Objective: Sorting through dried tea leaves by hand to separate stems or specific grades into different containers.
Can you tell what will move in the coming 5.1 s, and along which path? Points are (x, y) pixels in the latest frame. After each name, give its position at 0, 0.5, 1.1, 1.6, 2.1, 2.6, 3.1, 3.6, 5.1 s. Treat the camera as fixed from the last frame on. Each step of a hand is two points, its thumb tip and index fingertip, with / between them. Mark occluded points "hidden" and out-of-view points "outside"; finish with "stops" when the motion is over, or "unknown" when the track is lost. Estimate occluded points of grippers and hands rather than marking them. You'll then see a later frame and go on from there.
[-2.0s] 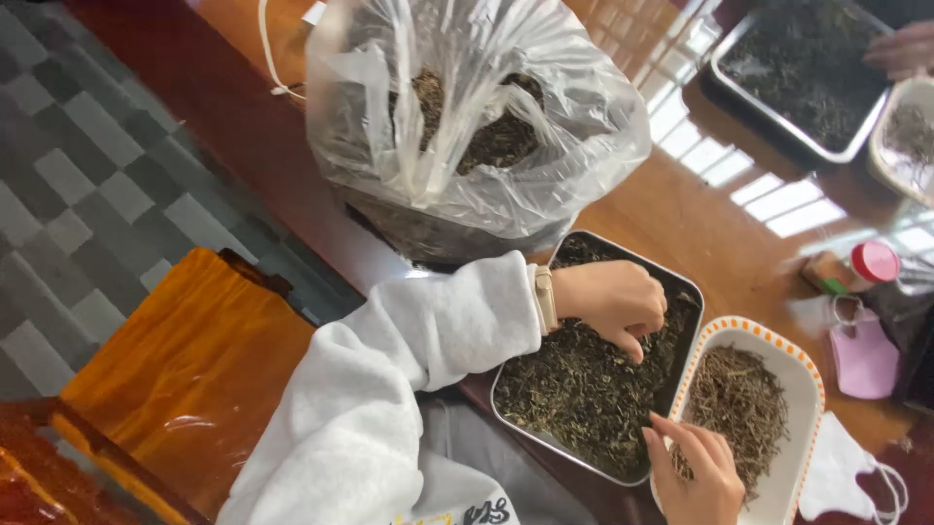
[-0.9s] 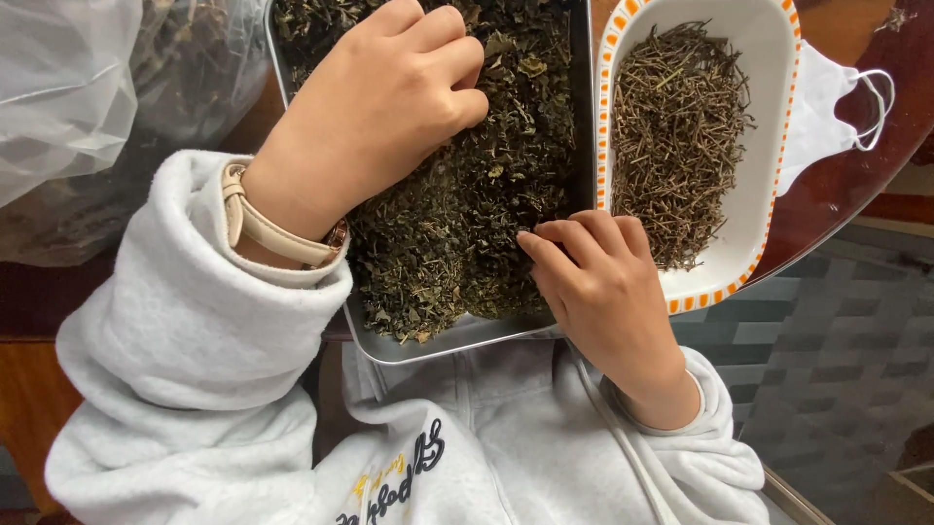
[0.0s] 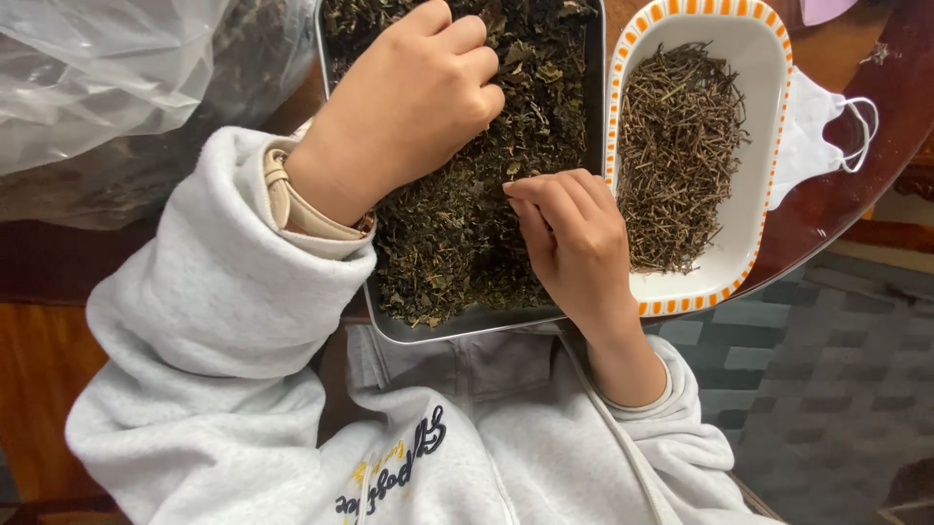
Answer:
thin dried tea stem: hidden hidden hidden hidden (521, 215) (533, 235) (528, 226) (530, 236) (529, 224)
left hand: (468, 90)/(458, 114) (469, 89)/(461, 113) (484, 87)/(481, 111) (492, 81)/(486, 104) (518, 193)/(507, 185) (522, 247)/(516, 236) (519, 224)/(506, 227) (498, 200)/(482, 204) (530, 231)/(518, 223)
right hand: (521, 195)/(511, 192) (479, 236)/(482, 232) (447, 252)/(445, 241) (487, 234)/(483, 230) (519, 222)/(523, 222) (538, 230)/(535, 225) (545, 222)/(541, 219) (527, 239)/(534, 230) (546, 223)/(547, 221)

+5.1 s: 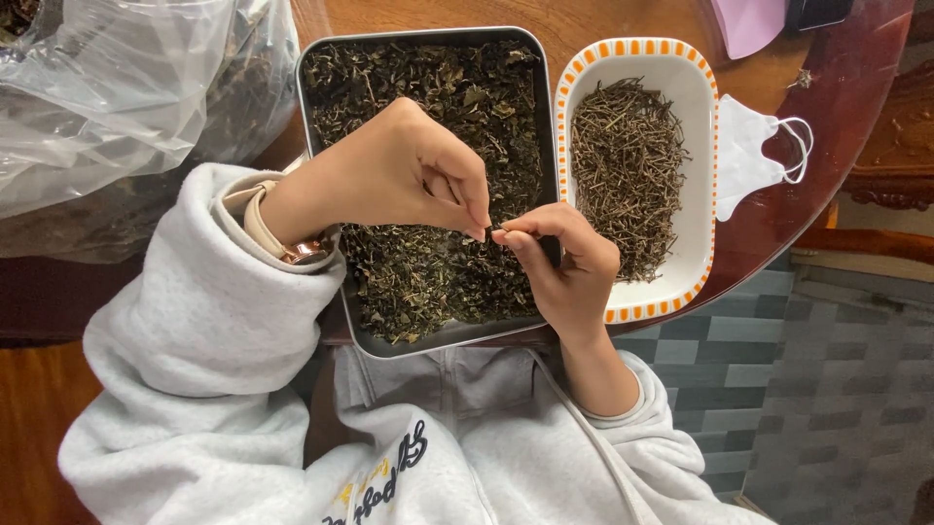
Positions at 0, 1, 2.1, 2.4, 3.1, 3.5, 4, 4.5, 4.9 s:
thin dried tea stem: (490, 232) (546, 236) hidden hidden hidden hidden hidden hidden hidden
dried tea sprig with leaf: hidden hidden hidden hidden hidden (487, 257) (494, 264) (508, 250) (501, 253)
left hand: (490, 237)/(478, 230) (508, 241)/(507, 210) (409, 159)/(402, 178) (422, 161)/(422, 176) (414, 172)/(411, 193) (486, 265)/(489, 261) (492, 267)/(491, 260) (496, 247)/(501, 245) (496, 249)/(502, 248)
right hand: (506, 231)/(508, 230) (562, 229)/(557, 235) (595, 214)/(595, 216) (590, 220)/(592, 218) (575, 227)/(581, 220) (493, 274)/(494, 260) (493, 263)/(498, 263) (520, 250)/(519, 246) (495, 249)/(504, 250)

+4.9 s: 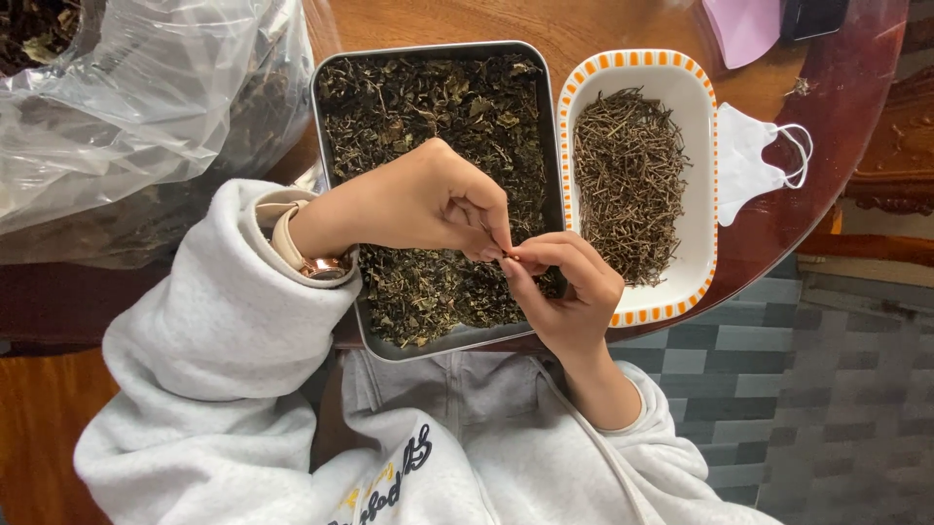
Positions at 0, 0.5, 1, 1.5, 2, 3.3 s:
dried tea sprig with leaf: (506, 255) (505, 253) (513, 244) (524, 244) (491, 275) hidden
left hand: (502, 251)/(507, 250) (498, 251)/(503, 250) (493, 248)/(503, 249) (499, 250)/(507, 235) (489, 299)/(530, 244) (432, 245)/(454, 224)
right hand: (500, 252)/(509, 253) (508, 247)/(513, 247) (524, 238)/(520, 241) (534, 242)/(537, 247) (495, 276)/(502, 274) (603, 220)/(602, 212)

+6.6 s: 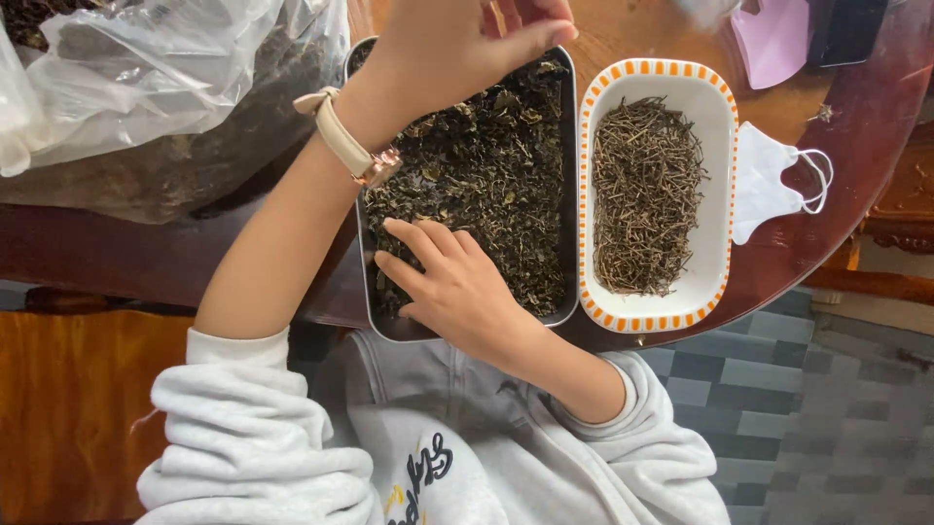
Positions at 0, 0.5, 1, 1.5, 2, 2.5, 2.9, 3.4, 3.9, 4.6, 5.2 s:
small dark tea leaf piece: hidden hidden hidden hidden (487, 200) (501, 251) (509, 249) (509, 251) (511, 257) (506, 244) hidden
left hand: (570, 37)/(555, 36) (492, 174)/(488, 169) (476, 291)/(487, 272) (467, 231)/(470, 226) (474, 194)/(478, 198) (494, 253)/(494, 244) (497, 263)/(497, 252) (499, 261)/(499, 253) (499, 264)/(504, 258) (506, 248)/(507, 242) (508, 157)/(503, 156)
right hand: (410, 308)/(385, 262) (498, 224)/(494, 203) (532, 258)/(521, 255) (501, 270)/(492, 270) (506, 264)/(501, 269) (502, 269)/(503, 267) (525, 244)/(523, 236) (514, 249)/(519, 239) (522, 245)/(525, 244) (509, 249)/(515, 248) (470, 261)/(463, 263)

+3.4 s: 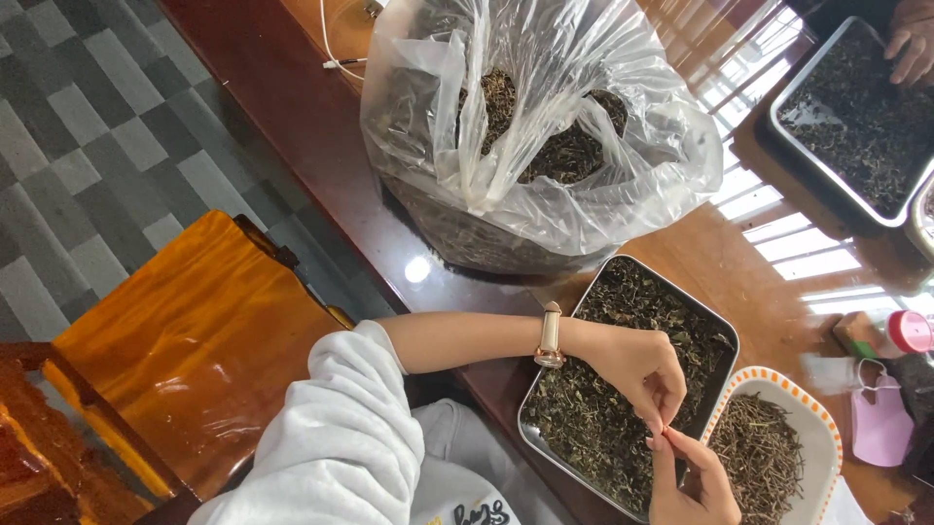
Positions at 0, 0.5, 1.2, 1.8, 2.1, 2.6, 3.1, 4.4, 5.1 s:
left hand: (657, 433)/(658, 428) (661, 434)/(661, 434) (663, 429)/(663, 425) (697, 373)/(691, 370) (700, 350)/(696, 348) (689, 371)/(684, 367) (670, 409)/(664, 404) (712, 376)/(702, 375) (706, 328)/(691, 326)
right hand: (659, 433)/(664, 430) (663, 435)/(664, 437) (658, 431)/(663, 433) (626, 418)/(625, 416) (576, 403)/(575, 401) (618, 417)/(609, 413) (671, 435)/(665, 431) (630, 439)/(670, 409) (566, 432)/(594, 387)

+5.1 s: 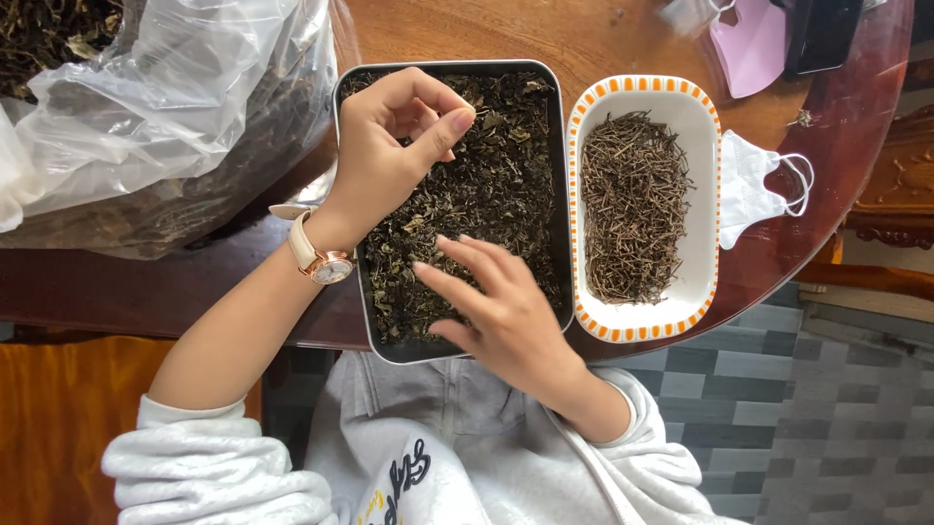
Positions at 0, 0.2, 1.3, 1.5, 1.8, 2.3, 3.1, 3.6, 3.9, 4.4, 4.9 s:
left hand: (472, 115)/(461, 121) (475, 117)/(463, 125) (482, 125)/(468, 131) (483, 125)/(469, 132) (484, 124)/(470, 130) (483, 123)/(470, 130) (487, 131)/(472, 138) (484, 136)/(476, 136) (481, 137)/(477, 134) (482, 142)/(479, 138) (493, 161)/(491, 158)
right hand: (435, 321)/(419, 267) (438, 299)/(413, 264) (492, 297)/(446, 272) (469, 295)/(438, 279) (456, 277)/(442, 229) (468, 298)/(463, 295) (500, 273)/(499, 270) (515, 274)/(514, 264) (524, 278)/(513, 265) (526, 296)/(521, 288) (532, 270)/(532, 262)

